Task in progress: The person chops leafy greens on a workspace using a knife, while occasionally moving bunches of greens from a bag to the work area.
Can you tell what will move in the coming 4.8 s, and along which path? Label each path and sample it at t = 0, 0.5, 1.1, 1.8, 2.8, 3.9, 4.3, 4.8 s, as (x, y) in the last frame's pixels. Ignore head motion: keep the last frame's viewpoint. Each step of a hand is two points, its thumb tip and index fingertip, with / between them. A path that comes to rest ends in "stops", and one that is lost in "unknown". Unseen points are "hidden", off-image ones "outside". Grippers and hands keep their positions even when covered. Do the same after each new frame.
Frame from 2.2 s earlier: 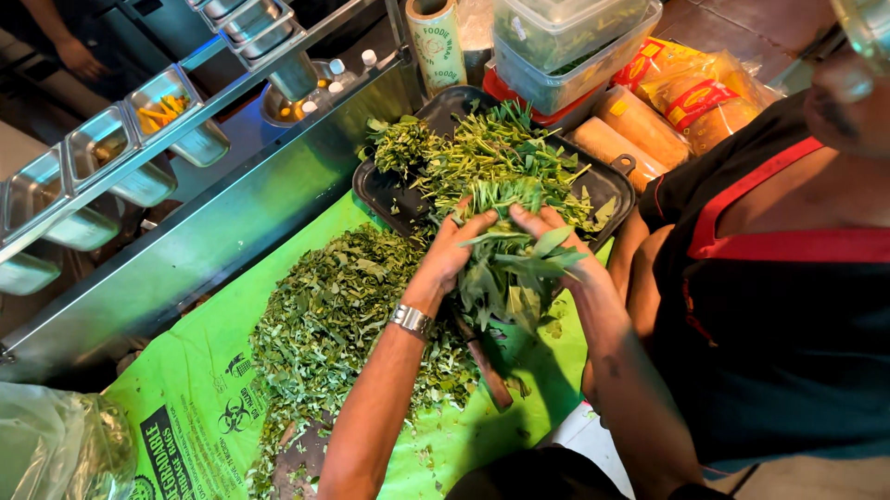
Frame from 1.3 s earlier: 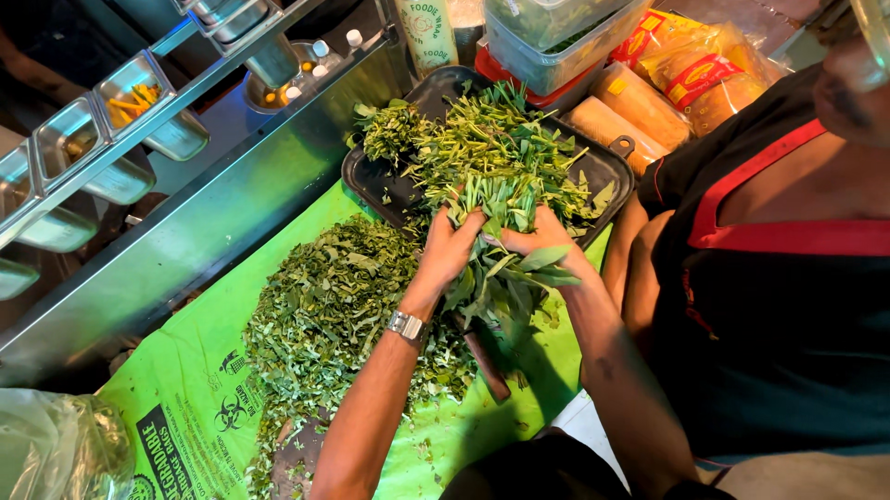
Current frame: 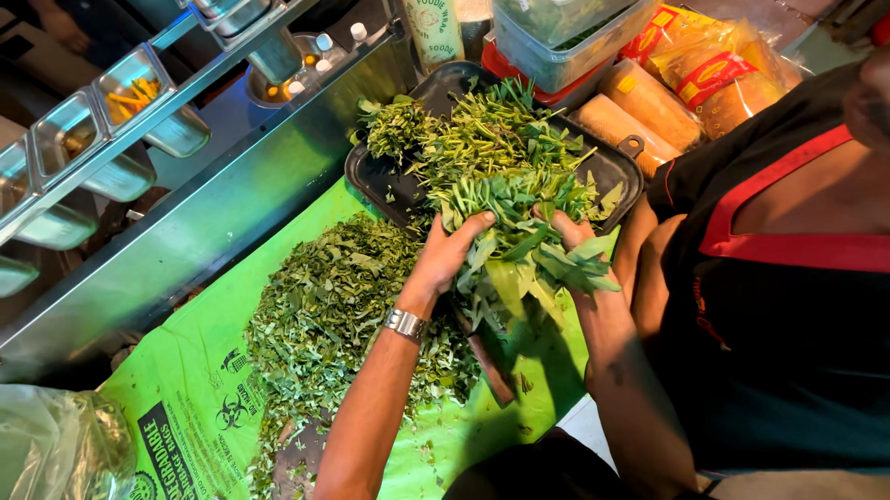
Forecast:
bunch of leafy greens: (517, 247) (510, 252) (513, 253) (511, 261) (501, 264) (469, 292) (331, 414) outside
left hand: (487, 216)/(485, 202) (488, 226)/(473, 204) (457, 214)/(476, 213) (457, 218)/(477, 218) (488, 244)/(476, 218) (466, 275)/(463, 249) (362, 436)/(313, 344) outside
right hand: (549, 212)/(542, 197) (510, 232)/(511, 212) (535, 219)/(532, 213) (512, 237)/(508, 219) (516, 235)/(517, 217) (464, 285)/(469, 223) (341, 438)/(330, 343) outside

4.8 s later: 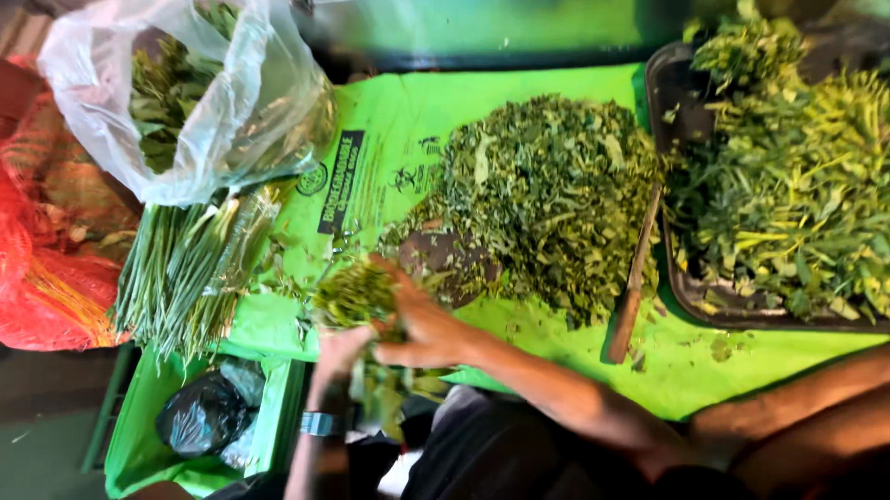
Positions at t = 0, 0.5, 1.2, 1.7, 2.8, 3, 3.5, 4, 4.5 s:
bunch of leafy greens: (366, 326) (415, 284) (419, 281) (399, 283) (402, 283) (403, 274) (407, 269) (381, 279) (383, 276)
knife with wooden handle: (638, 267) (638, 267) (638, 267) (638, 267) (638, 267) (638, 267) (658, 277) (504, 295) (461, 278)
left hand: (385, 322)/(375, 290) (442, 289)/(436, 253) (454, 288)/(453, 227) (438, 251)/(428, 226) (451, 259)/(444, 236) (448, 256)/(443, 237) (444, 247)/(441, 238) (424, 252)/(419, 244) (424, 250)/(419, 247)
right hand: (379, 356)/(361, 283) (423, 313)/(433, 284) (460, 285)/(424, 220) (450, 281)/(444, 244) (459, 290)/(460, 237) (541, 300)/(567, 266) (644, 316)/(670, 308) (489, 345)/(502, 322) (449, 337)/(469, 309)

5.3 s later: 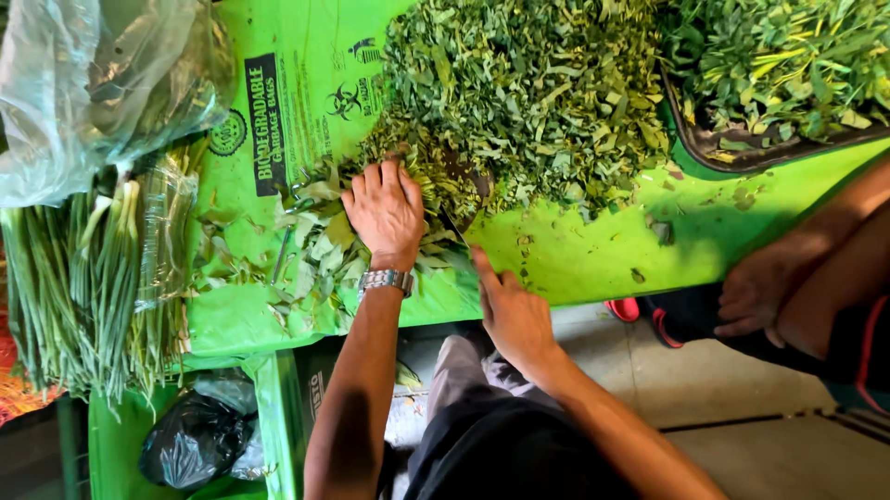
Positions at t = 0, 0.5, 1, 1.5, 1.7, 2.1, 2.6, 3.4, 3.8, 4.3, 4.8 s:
knife with wooden handle: (458, 233) (446, 205) (471, 218) (448, 190) (460, 205) (473, 219) (444, 196) (440, 208) (465, 215) (447, 220) (448, 204)
right hand: (482, 290)/(478, 247) (452, 238)/(449, 193) (484, 265)/(482, 219) (455, 237)/(453, 188) (478, 259)/(469, 211) (482, 263)/(480, 219) (459, 247)/(450, 196) (459, 264)/(449, 215) (471, 260)/(470, 215) (460, 271)/(452, 224) (454, 243)/(454, 197)

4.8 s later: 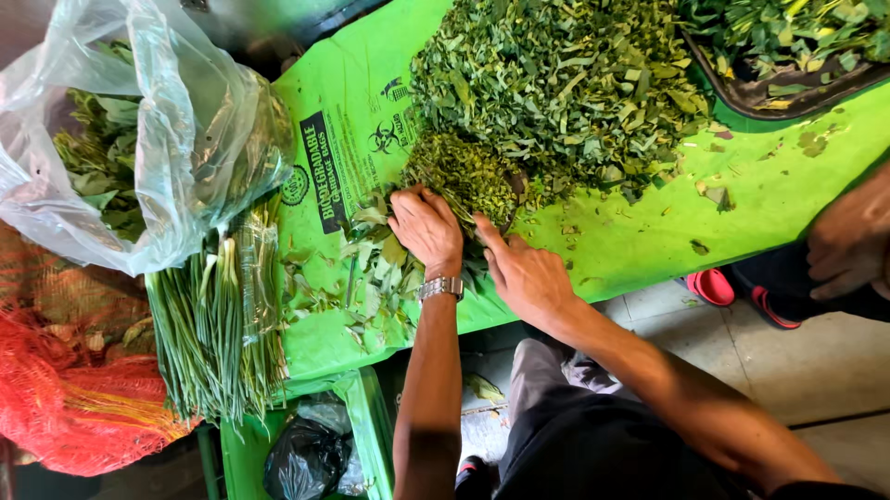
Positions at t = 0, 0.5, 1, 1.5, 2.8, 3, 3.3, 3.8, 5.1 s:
bunch of leafy greens: (405, 240) (401, 244) (406, 241) (401, 247) (399, 221) (408, 223) (408, 236) (400, 215) (410, 241)
knife with wooden handle: (474, 221) (456, 223) (484, 229) (450, 225) (472, 168) (470, 179) (459, 184) (462, 148) (463, 223)
left hand: (427, 191)/(419, 191) (425, 196)/(418, 196) (425, 194)/(418, 196) (420, 196)/(414, 199) (436, 169)/(425, 167) (441, 170)/(428, 172) (436, 182)/(430, 185) (432, 156)/(423, 168) (422, 188)/(418, 198)
right hand: (489, 256)/(482, 213) (473, 260)/(465, 215) (505, 269)/(497, 226) (471, 264)/(460, 213) (467, 214)/(468, 206) (466, 216)/(464, 209) (459, 221)/(455, 218) (460, 200)/(462, 194) (471, 240)/(483, 218)

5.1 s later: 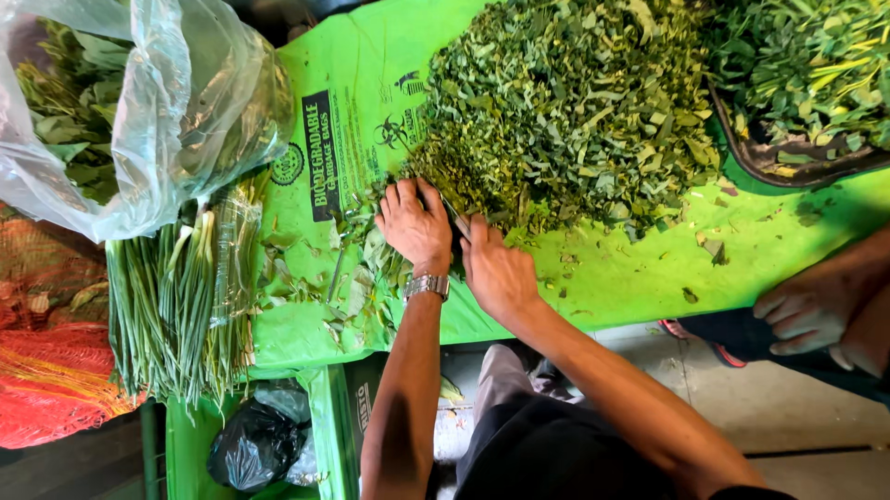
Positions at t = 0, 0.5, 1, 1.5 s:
knife with wooden handle: (459, 224) (493, 264) (484, 252) (463, 223)
right hand: (464, 242)/(479, 221) (513, 300)/(523, 284) (498, 278)/(504, 264) (477, 248)/(491, 235)

